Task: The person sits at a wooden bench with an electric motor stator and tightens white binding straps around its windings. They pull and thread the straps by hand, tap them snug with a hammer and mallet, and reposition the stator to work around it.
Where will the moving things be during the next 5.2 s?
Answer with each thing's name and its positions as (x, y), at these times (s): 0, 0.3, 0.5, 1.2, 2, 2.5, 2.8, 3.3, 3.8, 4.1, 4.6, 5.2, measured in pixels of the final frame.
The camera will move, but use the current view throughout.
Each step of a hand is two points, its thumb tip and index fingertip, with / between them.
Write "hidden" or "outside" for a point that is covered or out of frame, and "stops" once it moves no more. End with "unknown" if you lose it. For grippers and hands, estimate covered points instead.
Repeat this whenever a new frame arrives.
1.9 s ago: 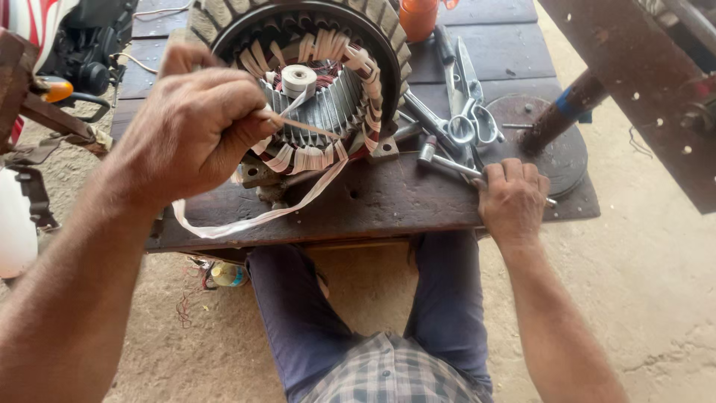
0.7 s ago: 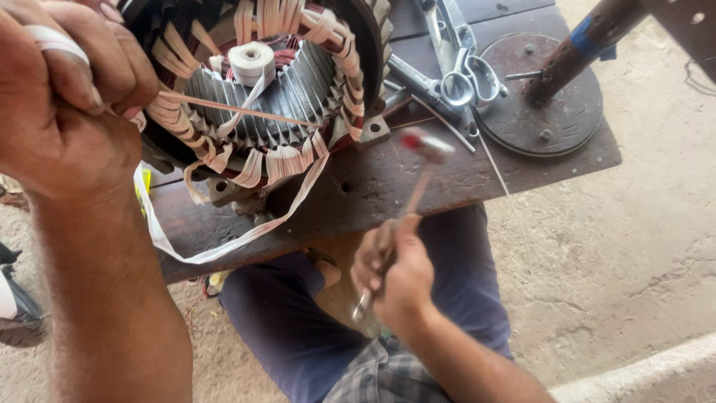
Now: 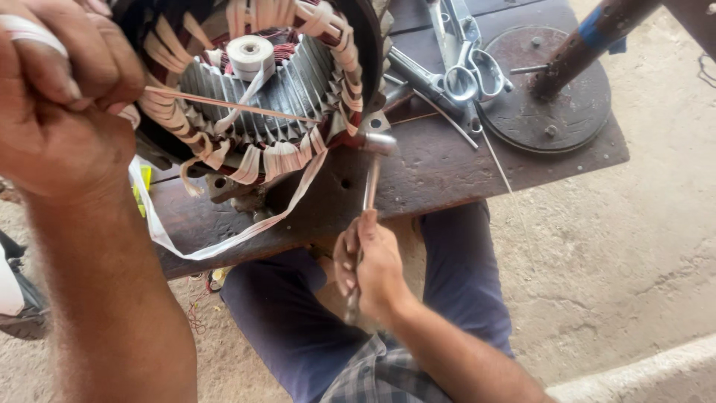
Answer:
small metal mallet with red tip: (370, 196) (391, 199) (369, 201) (426, 192) (472, 150) (414, 103) (417, 122) (400, 104) (406, 47) (428, 79) (369, 107) (372, 91)
white binding strap: (241, 237) (247, 235) (245, 238) (246, 233) (190, 281) (303, 263) (299, 267) (311, 256) (305, 263) (309, 259) (298, 254) (303, 249)
left hand: (28, 48)/(86, 78) (40, 49)/(94, 81) (45, 53)/(96, 79) (60, 52)/(106, 79) (345, 72)/(375, 71) (487, 167)/(466, 182) (507, 194)/(490, 199) (494, 208)/(475, 222) (481, 223)/(464, 232) (463, 216)/(446, 227) (491, 235)/(470, 245) (462, 224)/(446, 235)
right hand: (375, 215)/(354, 248) (394, 219)/(368, 252) (377, 218)/(358, 253) (413, 215)/(384, 230) (474, 181)/(464, 206) (438, 125)/(430, 92) (459, 125)/(454, 100) (455, 96)/(441, 80) (432, 71)/(400, 52) (449, 89)/(433, 61) (401, 97)/(388, 80) (411, 98)/(395, 73)

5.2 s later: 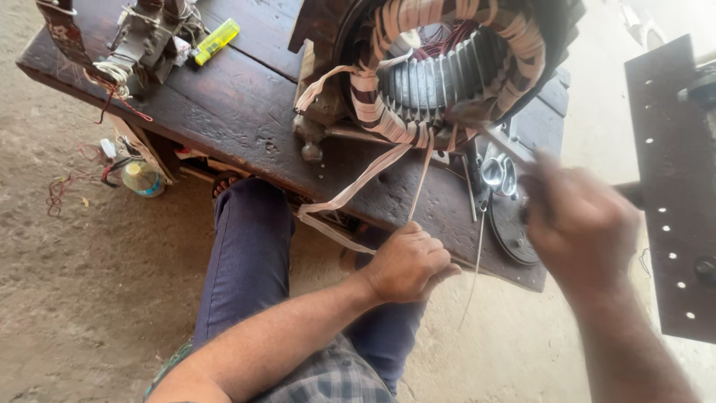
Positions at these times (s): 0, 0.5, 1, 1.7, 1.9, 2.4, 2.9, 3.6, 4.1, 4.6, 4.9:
small metal mallet with red tip: (509, 146) (462, 215) (461, 221) (481, 207) (483, 233) (508, 231) (506, 195) (500, 201) (464, 220) (410, 189) (394, 194)
white binding strap: (311, 209) (337, 223) (372, 226) (361, 222) (351, 223) (347, 215) (350, 210) (353, 209) (449, 237) (447, 209) (464, 208)
left hand: (458, 271)/(438, 273) (462, 284)/(433, 288) (477, 281)/(444, 290) (464, 281)/(441, 287) (462, 283)/(435, 293) (458, 292)/(430, 295) (461, 293)/(429, 297) (449, 286)/(418, 290) (486, 299)/(453, 304) (476, 300)/(431, 307) (484, 296)/(439, 310)
right hand: (531, 169)/(537, 147) (474, 237)/(462, 245) (481, 230)/(483, 220) (495, 216)/(532, 218) (510, 246)/(538, 235) (540, 240)/(557, 214) (550, 216)/(563, 191) (546, 222)/(555, 211) (440, 243)/(409, 228) (411, 218)/(380, 215) (389, 218)/(355, 223)

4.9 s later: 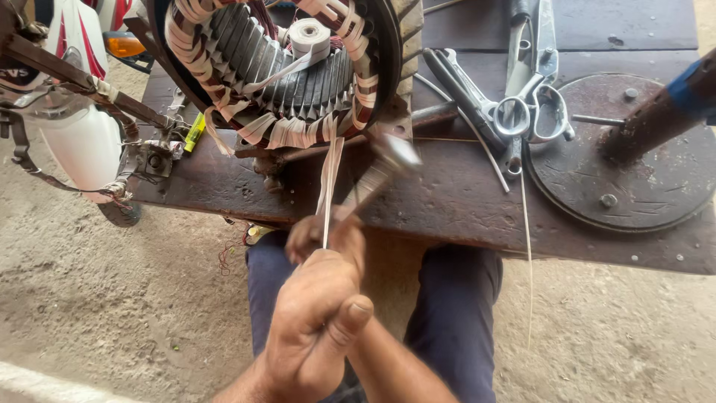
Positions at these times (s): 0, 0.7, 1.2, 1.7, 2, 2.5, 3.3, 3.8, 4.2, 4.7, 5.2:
small metal mallet with red tip: (364, 190) (362, 189) (379, 195) (394, 220) (361, 188) (356, 188) (431, 167) (467, 179) (494, 141) (400, 74) (427, 101)
white binding strap: (328, 190) (344, 184) (342, 186) (339, 185) (336, 184) (336, 184) (263, 226) (334, 222) (345, 227) (331, 228) (330, 226)
left hand: (367, 297)/(345, 323) (410, 301)/(375, 316) (426, 302)/(391, 316) (424, 314)/(392, 327) (437, 306)/(395, 323) (441, 310)/(398, 324) (444, 289)/(414, 325) (481, 271)/(465, 265) (494, 263)/(470, 270) (468, 266)/(445, 273) (462, 266)/(438, 274)
right hand: (366, 218)/(325, 234) (375, 205)/(333, 228) (382, 204)/(343, 229) (377, 202)/(339, 229) (370, 202)/(329, 230) (367, 205)/(329, 232) (415, 243)/(404, 257) (477, 159)/(500, 163) (508, 144)/(537, 145) (423, 93)/(421, 68) (463, 126)/(468, 106)

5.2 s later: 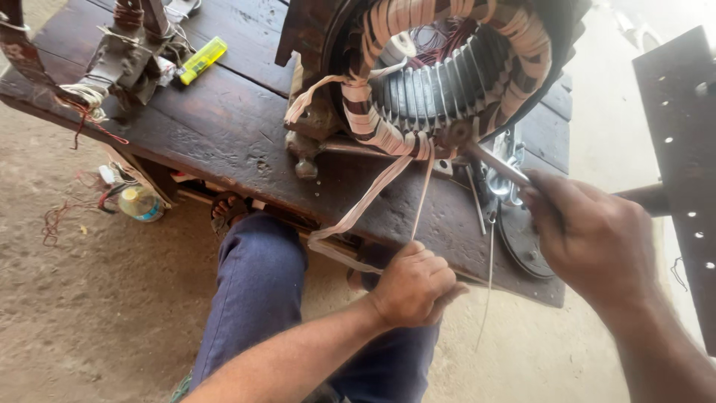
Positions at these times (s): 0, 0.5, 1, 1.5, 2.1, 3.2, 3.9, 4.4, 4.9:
small metal mallet with red tip: (501, 167) (488, 204) (509, 220) stops
white binding strap: (333, 228) (340, 230) (351, 232) (351, 263) (361, 282) (357, 276) (381, 307) (360, 293) (354, 277)
left hand: (467, 290)/(441, 292) (464, 306)/(443, 304) (454, 341)/(432, 327) (428, 130)/(400, 119) (431, 180)/(432, 184) (461, 165)/(411, 120) (497, 150)/(474, 139) (475, 146)/(413, 125) (481, 206)/(463, 199)
right hand: (528, 197)/(527, 183) (499, 223)/(505, 214) (407, 202)/(398, 207) (451, 192)/(437, 200) (421, 203)/(414, 209) (433, 203)/(423, 208) (447, 215)/(432, 217) (434, 205)/(426, 210) (438, 209)/(429, 210)

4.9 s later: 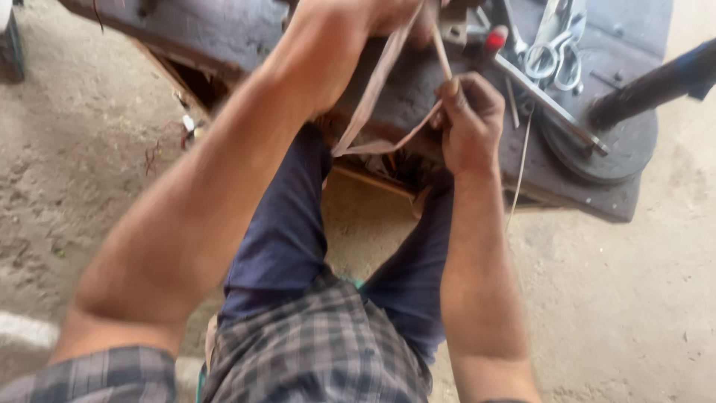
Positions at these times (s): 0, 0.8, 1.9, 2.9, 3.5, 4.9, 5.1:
small metal mallet with red tip: (539, 95) (539, 95) (539, 95) (539, 95) (539, 95) outside outside
white binding strap: (345, 148) (214, 11) (195, 5) (235, 70) (234, 77) (240, 101) (236, 102)
left hand: outside/(440, 21) (418, 67)/(409, 48) outside (445, 171)/(420, 174) (452, 192)/(428, 196) (433, 162)/(413, 169) (431, 159)/(412, 166)
right hand: (449, 82)/(443, 89) (412, 114)/(419, 115) (429, 48)/(431, 40) (416, 0)/outside (414, 9)/outside outside outside

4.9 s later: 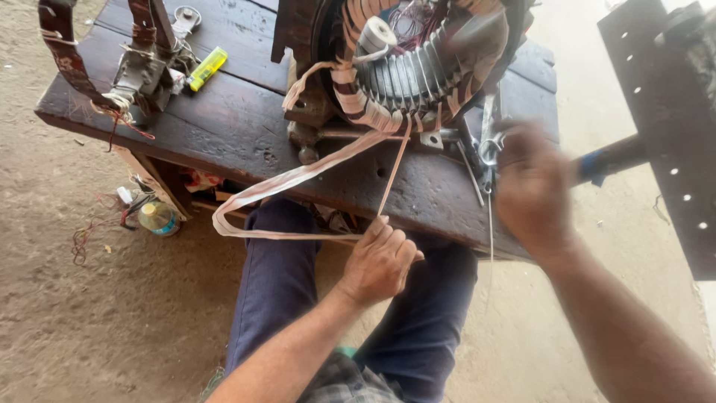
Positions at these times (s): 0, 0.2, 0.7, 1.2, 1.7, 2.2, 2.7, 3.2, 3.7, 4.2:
small metal mallet with red tip: (503, 90) (513, 77) (462, 134) (490, 79) (458, 155) (448, 191) (450, 192) (473, 158) (467, 168) (481, 178)
white binding strap: (241, 201) (237, 203) (239, 205) (242, 204) (247, 206) (251, 204) (257, 202) (260, 200) (279, 191) (307, 196)
left hand: (428, 247)/(409, 252) (426, 245)/(409, 250) (420, 245)/(404, 251) (419, 247)/(404, 254) (415, 250)/(402, 255) (418, 248)/(400, 254) (416, 250)/(400, 256) (410, 251)/(395, 257) (414, 258)/(402, 263) (394, 301)/(380, 305)
right hand: (512, 122)/(499, 126) (528, 117)/(508, 127) (506, 132)/(501, 141) (508, 125)/(501, 129) (484, 168)/(484, 176) (465, 192)/(477, 190) (474, 172)/(508, 179) (505, 147)/(532, 163) (470, 161)/(479, 160) (385, 181)/(396, 189)

